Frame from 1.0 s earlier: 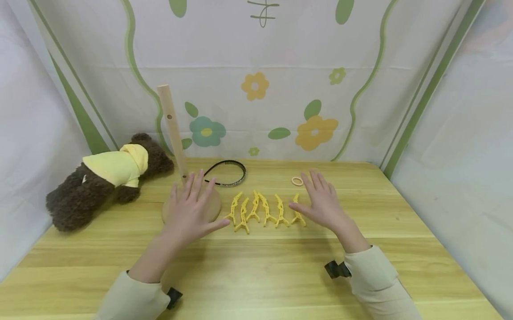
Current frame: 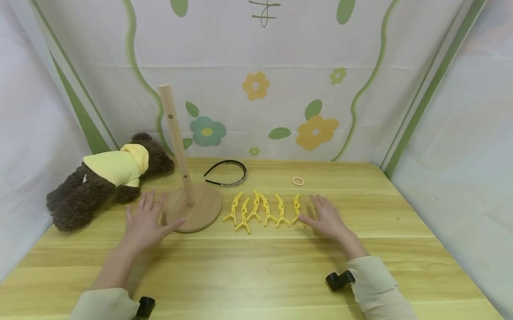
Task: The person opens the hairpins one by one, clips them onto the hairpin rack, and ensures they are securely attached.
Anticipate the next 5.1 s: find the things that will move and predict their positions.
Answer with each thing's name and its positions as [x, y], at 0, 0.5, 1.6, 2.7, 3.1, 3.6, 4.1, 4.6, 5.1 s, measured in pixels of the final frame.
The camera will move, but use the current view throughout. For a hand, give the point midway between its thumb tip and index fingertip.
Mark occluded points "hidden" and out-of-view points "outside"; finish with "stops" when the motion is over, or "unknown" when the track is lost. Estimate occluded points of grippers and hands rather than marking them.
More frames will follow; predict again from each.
yellow hair clip: [297, 208] [297, 208] [298, 207] [301, 206] [304, 200] [294, 186] [272, 171] [252, 174] [226, 187]
right hand: [306, 207] [301, 216] [305, 215] [316, 211] [317, 204] [309, 189] [288, 172] [264, 172] [239, 188]

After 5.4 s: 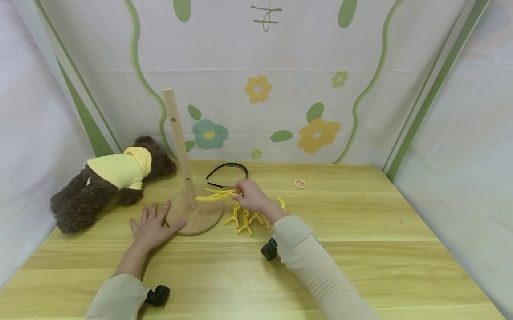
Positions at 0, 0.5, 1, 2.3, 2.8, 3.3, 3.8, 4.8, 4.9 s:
yellow hair clip: [217, 196] [202, 202] stops
right hand: [231, 195] [215, 203] [209, 202] [207, 200] [218, 191] [246, 192] [279, 201] [293, 223] [294, 221]

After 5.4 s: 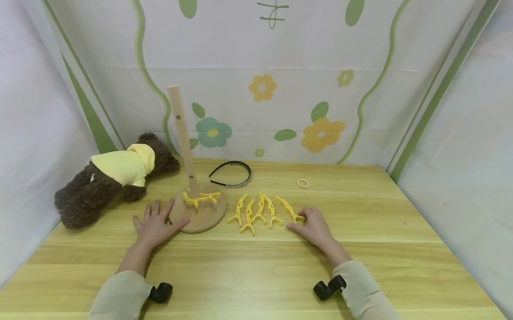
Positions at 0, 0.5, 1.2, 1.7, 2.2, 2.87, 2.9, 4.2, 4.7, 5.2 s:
yellow hair clip: [289, 209] [291, 207] [281, 189] [265, 181] [241, 178] [207, 183] [206, 183] [196, 187] stops
right hand: [293, 223] [298, 218] [292, 196] [277, 186] [253, 184] [219, 189] [217, 189] [206, 190] [206, 187] [217, 177]

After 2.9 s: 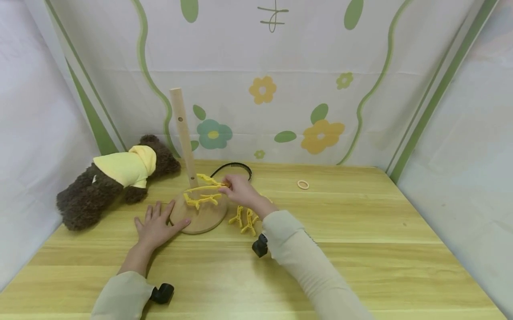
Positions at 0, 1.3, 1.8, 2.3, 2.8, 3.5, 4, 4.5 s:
yellow hair clip: [208, 184] [197, 188] stops
right hand: [218, 190] [207, 191] [207, 189] [218, 178] [244, 175] [276, 194] [281, 210] [279, 221]

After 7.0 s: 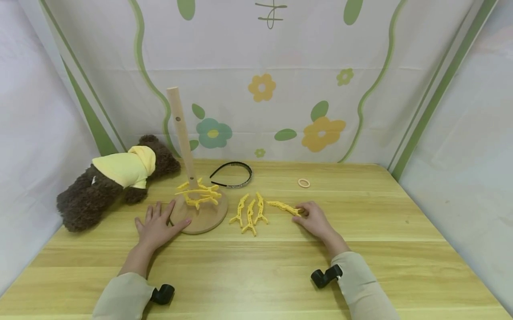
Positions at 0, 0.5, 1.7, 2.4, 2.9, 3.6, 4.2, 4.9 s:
yellow hair clip: [285, 207] [284, 208] [287, 210] [288, 206] [287, 206] [287, 205] [285, 193] [264, 172]
right hand: [294, 215] [294, 214] [299, 216] [301, 208] [301, 207] [302, 208] [297, 194] [277, 175]

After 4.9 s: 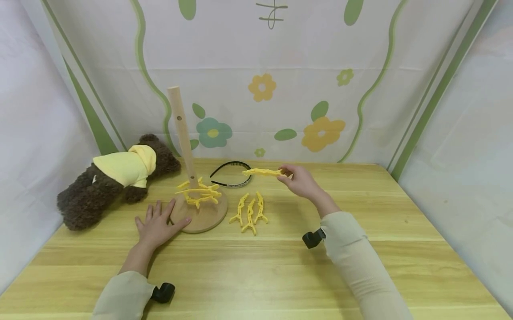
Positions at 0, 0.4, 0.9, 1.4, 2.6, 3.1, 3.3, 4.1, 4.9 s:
yellow hair clip: [264, 172] [250, 166] [223, 166] [204, 170] [195, 172] stops
right hand: [277, 174] [265, 170] [238, 170] [216, 174] [206, 175] [205, 173] [207, 171] [248, 184] [263, 214]

